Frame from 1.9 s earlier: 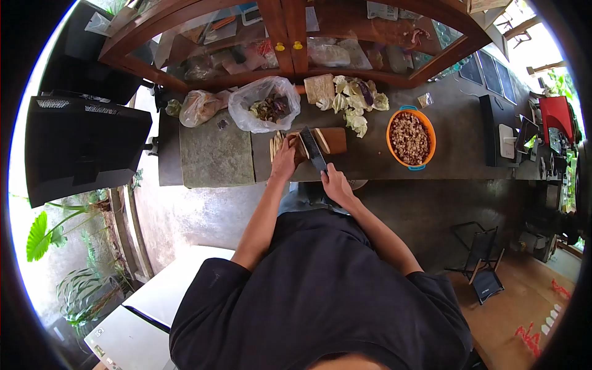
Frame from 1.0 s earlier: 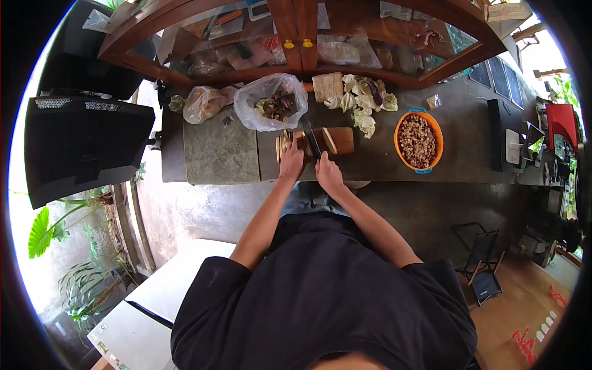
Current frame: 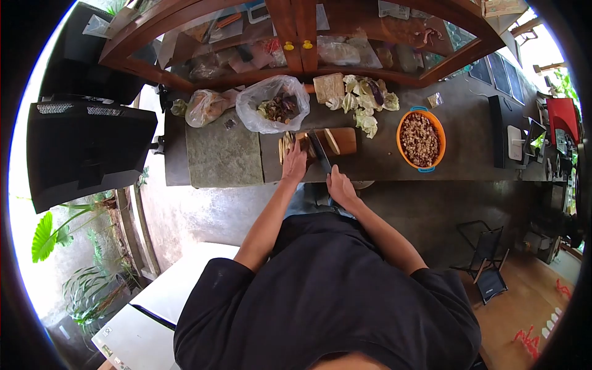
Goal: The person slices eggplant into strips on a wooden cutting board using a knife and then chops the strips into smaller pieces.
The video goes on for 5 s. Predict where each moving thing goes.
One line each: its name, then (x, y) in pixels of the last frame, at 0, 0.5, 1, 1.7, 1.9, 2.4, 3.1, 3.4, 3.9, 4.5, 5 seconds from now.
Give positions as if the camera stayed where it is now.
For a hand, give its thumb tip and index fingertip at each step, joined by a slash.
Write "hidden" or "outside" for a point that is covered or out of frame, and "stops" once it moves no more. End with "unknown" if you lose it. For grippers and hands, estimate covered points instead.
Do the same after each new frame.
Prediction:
kitchen knife with dark blade: (321, 154) (321, 150) (321, 152) (325, 160) (320, 152) (319, 149) (333, 171) (335, 165) (324, 155) (320, 150) (316, 145)
left hand: (305, 158)/(303, 153) (304, 152)/(302, 136) (301, 149)/(300, 138) (305, 150)/(303, 136) (301, 150)/(301, 140) (308, 153)/(301, 141) (301, 150)/(304, 139) (301, 151)/(305, 138) (309, 154)/(304, 141) (304, 154)/(305, 142) (299, 151)/(297, 141)
right hand: (329, 175)/(334, 173) (328, 171)/(334, 170) (329, 173)/(333, 170) (333, 183)/(338, 179) (326, 173)/(331, 170) (325, 170)/(330, 167) (344, 192)/(349, 188) (343, 184)/(349, 183) (333, 175)/(339, 174) (328, 171)/(334, 171) (322, 164)/(327, 164)

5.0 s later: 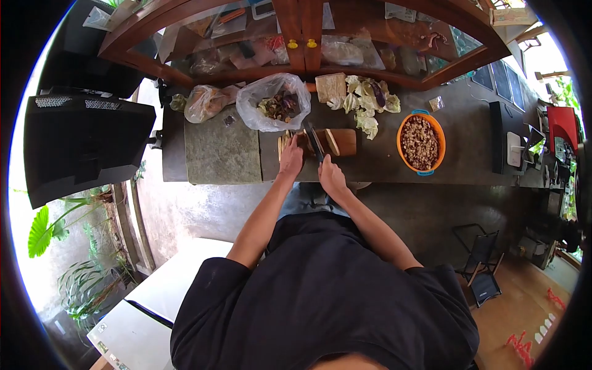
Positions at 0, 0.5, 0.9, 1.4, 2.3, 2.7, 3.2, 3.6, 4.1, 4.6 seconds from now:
kitchen knife with dark blade: (316, 145) (317, 149) (324, 160) (316, 145) (332, 176) (335, 175) (324, 167) (336, 167) (336, 165) (333, 161)
left hand: (298, 150)/(297, 140) (298, 151)/(296, 140) (301, 150)/(302, 140) (303, 151)/(306, 140) (306, 153)/(309, 141) (308, 154)/(308, 139) (304, 153)/(301, 144) (301, 152)/(297, 143) (309, 155)/(307, 143) (314, 156)/(312, 146)
right hand: (321, 164)/(327, 164) (322, 169)/(328, 168) (330, 180)/(336, 177) (323, 167)/(328, 165) (341, 198)/(347, 196) (344, 196)/(350, 195) (334, 186)/(340, 185) (344, 188)/(350, 186) (345, 185)/(351, 184) (343, 181)/(349, 180)

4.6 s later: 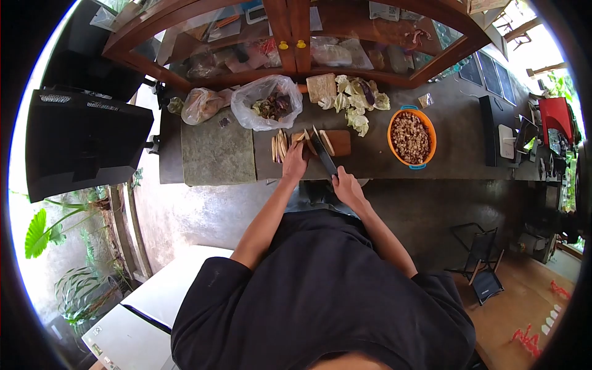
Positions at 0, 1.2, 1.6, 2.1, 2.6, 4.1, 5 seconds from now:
kitchen knife with dark blade: (325, 156) (313, 148) (314, 149) (317, 150) (317, 149) (329, 169) (328, 161)
right hand: (335, 176)/(341, 175) (319, 170)/(324, 168) (319, 172)/(325, 168) (321, 171)/(327, 173) (322, 169)/(328, 169) (338, 189)/(345, 187) (338, 179)/(345, 177)

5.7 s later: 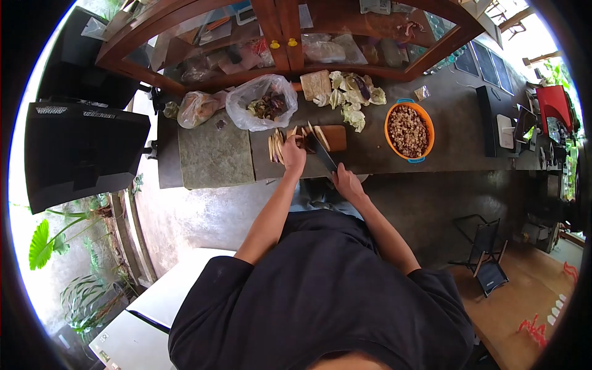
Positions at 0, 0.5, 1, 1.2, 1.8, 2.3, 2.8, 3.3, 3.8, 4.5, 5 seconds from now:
kitchen knife with dark blade: (324, 155) (327, 154) (319, 153) (320, 153) (315, 152) (311, 150) (309, 149) (306, 146) (304, 143) (307, 149) (317, 165)
right hand: (333, 173)/(340, 171) (337, 172)/(343, 171) (330, 171)/(336, 170) (329, 170)/(336, 170) (325, 170)/(332, 169) (321, 167)/(326, 165) (318, 167)/(323, 166) (315, 167)/(320, 165) (311, 163)/(315, 160) (313, 170)/(318, 168) (326, 186)/(331, 180)

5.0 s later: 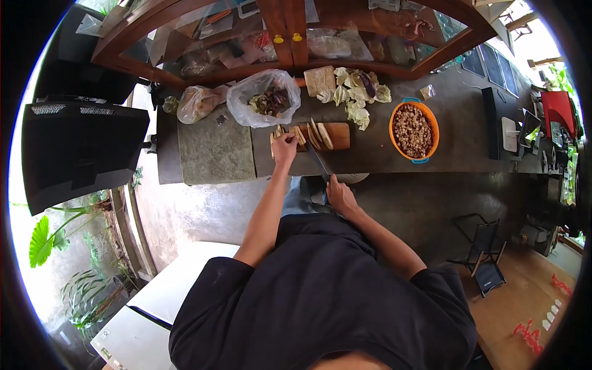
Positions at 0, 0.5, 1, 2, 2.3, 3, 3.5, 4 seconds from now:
kitchen knife with dark blade: (319, 164) (316, 159) (308, 151) (307, 150) (305, 148) (306, 153) (308, 157) (312, 162)
left hand: (297, 136)/(293, 135) (293, 139)/(288, 137) (292, 144)/(292, 135) (290, 144)/(292, 137) (288, 145)/(291, 137) (289, 145)/(291, 138) (290, 145)/(290, 138) (293, 143)/(291, 137)
right hand: (328, 185)/(333, 178) (324, 176)/(329, 174) (316, 169)/(321, 168) (313, 170)/(318, 168) (311, 168)/(316, 163) (315, 173)/(319, 171) (317, 177)/(321, 174) (323, 184)/(327, 181)

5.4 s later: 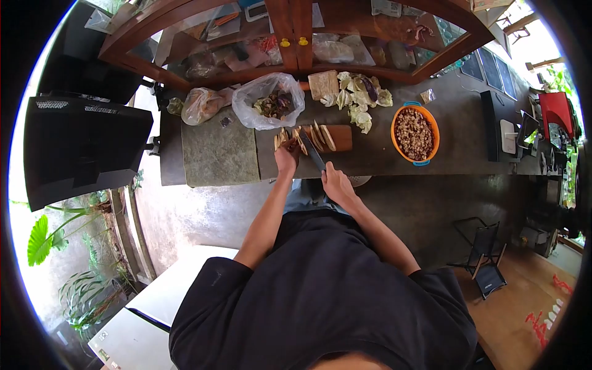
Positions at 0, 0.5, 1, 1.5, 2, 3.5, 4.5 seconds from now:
kitchen knife with dark blade: (314, 154) (315, 153) (312, 150) (312, 156) (315, 163) (320, 164) (306, 144)
right hand: (324, 172)/(330, 172) (326, 171)/(331, 170) (320, 170)/(324, 169) (320, 175)/(324, 174) (322, 183)/(328, 180) (330, 183)/(334, 180) (317, 162)/(322, 160)

